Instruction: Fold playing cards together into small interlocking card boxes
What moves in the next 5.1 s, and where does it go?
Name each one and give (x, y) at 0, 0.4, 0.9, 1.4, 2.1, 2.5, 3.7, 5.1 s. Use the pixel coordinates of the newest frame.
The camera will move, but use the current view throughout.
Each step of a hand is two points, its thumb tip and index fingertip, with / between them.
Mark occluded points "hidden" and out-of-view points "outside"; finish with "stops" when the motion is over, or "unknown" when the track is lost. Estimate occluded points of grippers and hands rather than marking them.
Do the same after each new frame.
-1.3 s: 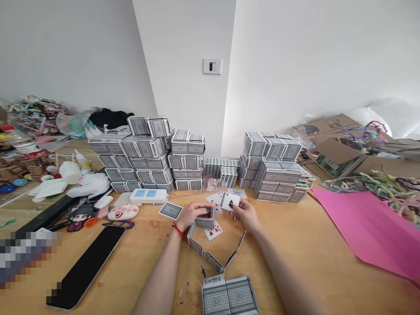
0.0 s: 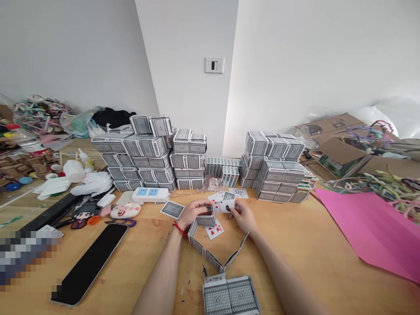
black-suit playing card: (227, 207) (226, 207) (224, 208) (223, 208) (220, 202) (219, 199) stops
red hearts playing card: (214, 229) (214, 229) (214, 229) (214, 229) (214, 229) (214, 229) (214, 215) (229, 205)
left hand: (209, 211)/(214, 205) (209, 211)/(215, 205) (210, 212)/(216, 205) (208, 208)/(214, 203) (206, 203)/(213, 201) (205, 202)/(213, 202) (203, 199)/(210, 197) (206, 201)/(210, 198)
right hand: (230, 208)/(231, 209) (229, 209)/(229, 210) (227, 210)/(233, 216) (227, 210)/(232, 217) (224, 215)/(227, 211) (219, 233)/(217, 219) (221, 215)/(218, 218) (239, 207)/(231, 203)

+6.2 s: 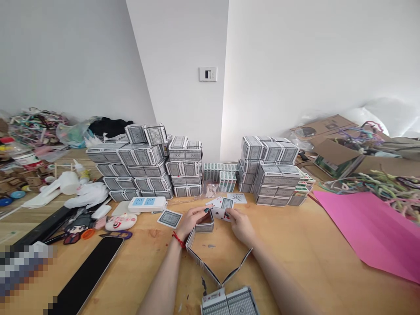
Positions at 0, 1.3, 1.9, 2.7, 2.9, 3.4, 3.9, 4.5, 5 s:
left hand: (208, 213)/(213, 206) (207, 214)/(212, 207) (207, 213)/(212, 208) (207, 213)/(210, 211) (207, 213)/(212, 214) (211, 218)/(218, 216) stops
right hand: (231, 216)/(224, 215) (229, 216)/(232, 218) (227, 218)/(230, 222) (223, 231)/(229, 227) (220, 236)/(221, 220) (216, 234)/(216, 223) (222, 223)/(217, 219) (224, 218)/(218, 216) (222, 214)/(226, 220)

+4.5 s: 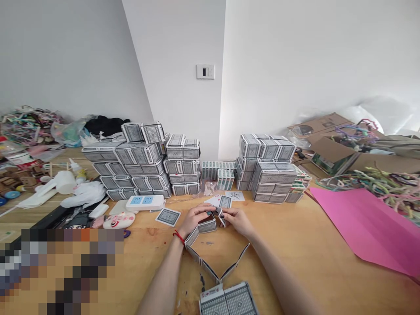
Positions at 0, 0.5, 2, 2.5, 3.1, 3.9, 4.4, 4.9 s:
linked strip of folded playing cards: (210, 255) (210, 255) (212, 257) (212, 257) (212, 261) (209, 239) (214, 242) (217, 237)
left hand: (209, 215)/(216, 211) (210, 216)/(216, 212) (211, 216)/(216, 210) (204, 210)/(207, 200) (199, 207)/(201, 199) (200, 209)/(200, 203) (204, 210)/(209, 208) (202, 206)/(207, 198)
right hand: (222, 216)/(216, 213) (220, 211)/(224, 217) (225, 211)/(220, 207) (242, 203)/(235, 202) (257, 247)/(243, 257) (227, 219)/(232, 217) (226, 223)/(221, 221) (226, 208)/(219, 210)

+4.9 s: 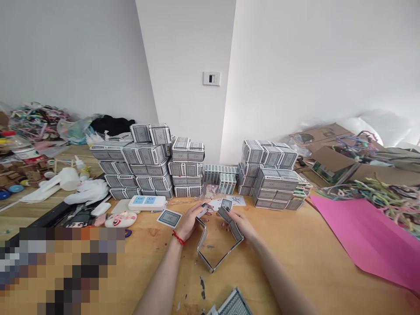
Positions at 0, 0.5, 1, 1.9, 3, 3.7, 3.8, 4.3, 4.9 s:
linked strip of folded playing cards: (218, 241) (219, 239) (219, 239) (218, 239) (217, 240) (219, 227) (219, 221) (218, 224) (216, 230)
left hand: (204, 208)/(209, 201) (210, 206)/(213, 207) (209, 206)/(212, 206) (213, 209)/(216, 208) (211, 208)/(218, 208) (198, 203)/(209, 202) (197, 204)/(206, 201) (202, 205)/(210, 205) (200, 207)/(211, 209)
right hand: (228, 212)/(220, 214) (225, 212)/(219, 219) (224, 213)/(217, 218) (223, 212)/(217, 216) (222, 212)/(216, 218) (235, 207)/(232, 203) (238, 206)/(237, 203) (235, 207)/(233, 208) (233, 211)/(226, 212)

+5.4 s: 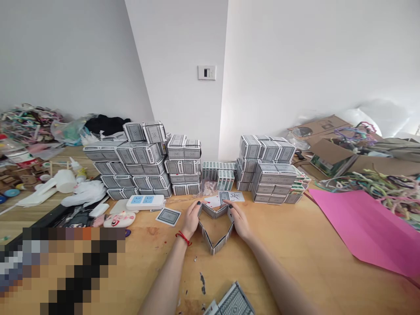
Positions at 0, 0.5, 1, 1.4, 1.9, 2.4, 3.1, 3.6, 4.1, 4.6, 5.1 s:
L-shaped panel of playing cards: (232, 302) (232, 302) (232, 302) (232, 302) (229, 305) (238, 281) (267, 220) (256, 205) (261, 208) (267, 211) (264, 210)
left hand: (201, 205)/(207, 203) (193, 201)/(203, 200) (192, 201)/(202, 200) (189, 201)/(200, 201) (194, 203)/(203, 203) (192, 202)/(201, 204) (193, 205)/(200, 208) (190, 208)/(200, 206) (209, 251)/(198, 211) (204, 246)/(203, 219) (207, 245)/(203, 216)
right hand: (231, 208)/(225, 204) (233, 205)/(225, 202) (243, 202)/(231, 198) (238, 250)/(234, 244) (234, 310)/(230, 286) (247, 259)/(247, 261) (276, 215)/(275, 212) (271, 207)/(262, 199) (292, 213)/(265, 201) (288, 211)/(270, 198) (285, 212)/(271, 198)

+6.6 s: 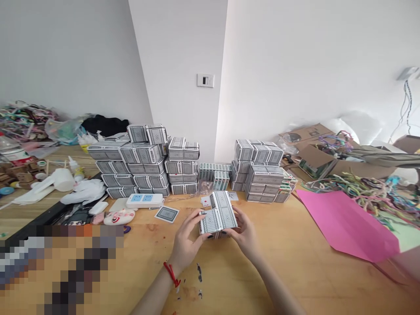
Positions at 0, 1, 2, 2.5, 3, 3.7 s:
left hand: (206, 233)/(205, 217) (201, 226)/(195, 207) (202, 227)/(200, 218) (204, 228)/(201, 219) (205, 231)/(204, 226) (203, 226)/(201, 228)
right hand: (227, 229)/(233, 207) (232, 228)/(234, 220) (234, 222)/(232, 213) stops

